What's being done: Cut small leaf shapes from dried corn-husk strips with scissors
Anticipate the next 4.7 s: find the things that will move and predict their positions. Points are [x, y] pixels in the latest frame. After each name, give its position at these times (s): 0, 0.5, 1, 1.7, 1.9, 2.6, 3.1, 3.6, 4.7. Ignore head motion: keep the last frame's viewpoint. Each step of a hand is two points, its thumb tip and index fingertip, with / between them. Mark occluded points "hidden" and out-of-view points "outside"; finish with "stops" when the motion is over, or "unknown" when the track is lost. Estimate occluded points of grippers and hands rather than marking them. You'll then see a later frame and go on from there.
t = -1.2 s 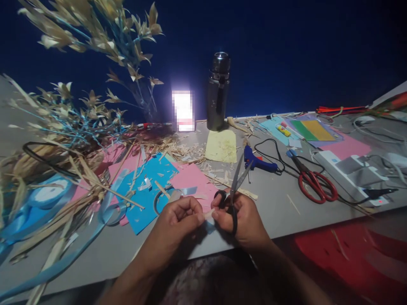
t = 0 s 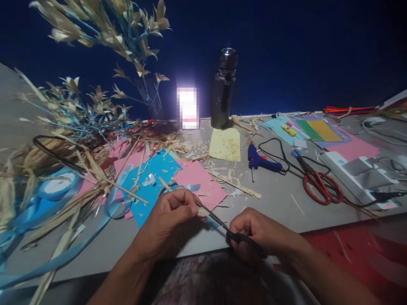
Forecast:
black-handled scissors: [226, 230] [228, 225] [219, 228] [227, 229] [228, 231] [236, 195] [228, 187] [227, 178] [199, 221]
small corn-husk leaf piece: [202, 213] [202, 211] [198, 208] [208, 217] [209, 218] [211, 208] [212, 207] [204, 195] [186, 201]
left hand: [202, 209]/[193, 213] [201, 205]/[192, 210] [198, 204]/[190, 211] [206, 211]/[202, 220] [207, 211]/[199, 220] [209, 204]/[204, 212] [209, 209]/[204, 216] [206, 196]/[200, 198] [189, 195]/[182, 203]
right hand: [230, 255]/[240, 254] [234, 254]/[245, 249] [218, 254]/[232, 248] [238, 253]/[242, 253] [237, 252]/[244, 251] [212, 219]/[217, 206] [210, 211]/[215, 199] [201, 200]/[208, 190] [189, 250]/[199, 249]

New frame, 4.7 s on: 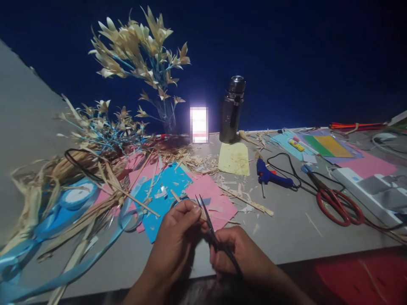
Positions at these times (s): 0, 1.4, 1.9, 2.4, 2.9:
black-handled scissors: [213, 236] [213, 241] [225, 222] [240, 207] [246, 196]
small corn-husk leaf piece: [202, 214] [201, 214] [204, 217] [223, 220] [224, 213]
left hand: [206, 208]/[199, 217] [202, 209]/[196, 218] [206, 210]/[200, 216] [218, 212]/[217, 221] [218, 200]/[221, 211]
right hand: [205, 269]/[214, 268] [211, 275]/[216, 274] [209, 248]/[215, 247] [215, 223]/[224, 218] [223, 218]/[228, 209]

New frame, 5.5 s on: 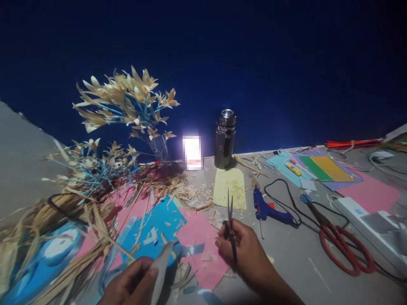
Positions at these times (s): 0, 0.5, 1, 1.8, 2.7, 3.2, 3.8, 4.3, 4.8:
black-handled scissors: [230, 229] [229, 242] [234, 223] [220, 267] [234, 232] [237, 223] [224, 238] [213, 235] [220, 241]
long corn-husk strip: hidden [206, 260] [174, 255] [177, 298] [170, 284] stops
small corn-husk leaf piece: hidden hidden hidden hidden [206, 205] [205, 224] [205, 247] [207, 259] [210, 251]
right hand: [214, 241]/[220, 239] [214, 244]/[216, 242] [221, 234]/[225, 226] [217, 302]/[243, 296] [226, 243]/[242, 252] [219, 242]/[223, 219] [211, 251]/[211, 241] [216, 247]/[215, 243] [212, 258]/[212, 249]

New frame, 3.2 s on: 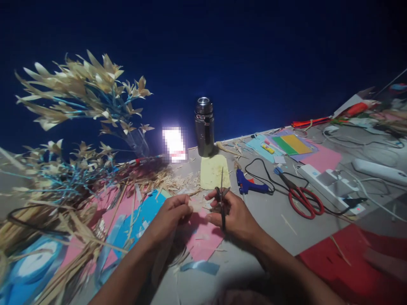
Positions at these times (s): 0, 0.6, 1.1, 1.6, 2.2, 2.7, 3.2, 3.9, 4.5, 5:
black-handled scissors: [221, 199] [211, 213] [202, 214] [208, 217] [214, 218] [211, 224] [210, 230] [213, 230] [219, 269] [226, 228]
small corn-husk leaf piece: [193, 206] [195, 225] [198, 234] [200, 227] [202, 235] [201, 237] [199, 239] [195, 238] [205, 246] [212, 262]
left hand: [193, 209]/[189, 215] [200, 224]/[198, 233] [196, 231]/[194, 243] [200, 222]/[197, 233] [199, 232]/[200, 239] [178, 227]/[182, 223] [189, 233]/[194, 235] [196, 242]/[197, 239] [201, 239]/[204, 251] [212, 261]/[203, 269]
right hand: [207, 218]/[209, 199] [200, 227]/[200, 218] [205, 224]/[205, 220] [202, 232]/[201, 225] [205, 232]/[206, 229] [210, 237]/[210, 236] [213, 240]/[216, 239] [213, 243]/[214, 241] [219, 246]/[215, 258] [213, 262]/[215, 251]

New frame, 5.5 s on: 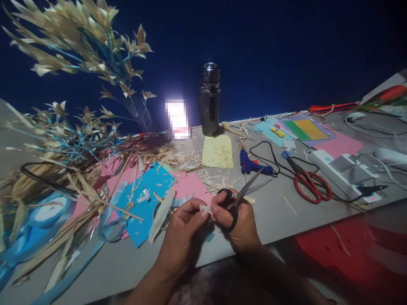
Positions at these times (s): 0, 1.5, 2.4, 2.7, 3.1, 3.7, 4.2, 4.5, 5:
black-handled scissors: [237, 200] [213, 223] [213, 226] [222, 220] [226, 237] [231, 245] [234, 242] [232, 242] [231, 244]
small corn-husk leaf piece: [205, 209] [203, 199] [201, 203] [201, 204] [204, 220] [205, 229] [207, 226] [205, 228] [205, 232]
left hand: [209, 212]/[206, 214] [208, 201]/[203, 208] [204, 205]/[200, 209] [201, 205]/[197, 210] [204, 221]/[199, 219] [202, 229]/[198, 228] [207, 225]/[198, 226] [204, 222]/[194, 230] [204, 228]/[193, 237]
right hand: [211, 209]/[216, 205] [207, 245]/[211, 249] [207, 253]/[218, 259] [213, 243]/[222, 253] [240, 267]/[249, 266] [245, 271]/[256, 267] [250, 271]/[258, 267] [244, 270]/[258, 263] [244, 274]/[258, 264]

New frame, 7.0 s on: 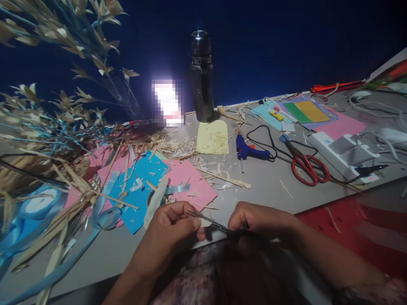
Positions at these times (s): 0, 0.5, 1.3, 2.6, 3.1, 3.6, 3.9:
black-handled scissors: [225, 230] [228, 195] [231, 183] [210, 202] [202, 224] [200, 223] [222, 196]
small corn-husk leaf piece: [205, 223] [207, 208] [208, 206] [192, 203] [186, 205] [185, 205] [193, 205]
left hand: [204, 218]/[196, 228] [203, 208]/[199, 216] [204, 207]/[202, 214] [195, 205]/[192, 212] [192, 207]/[187, 218] [190, 206]/[185, 218] [193, 205]/[187, 205]
right hand: [236, 265]/[248, 248] [216, 217]/[218, 219] [208, 201]/[212, 192] [196, 229]/[201, 221] [203, 253]/[207, 254] [200, 253]/[209, 255] [194, 224]/[201, 208]

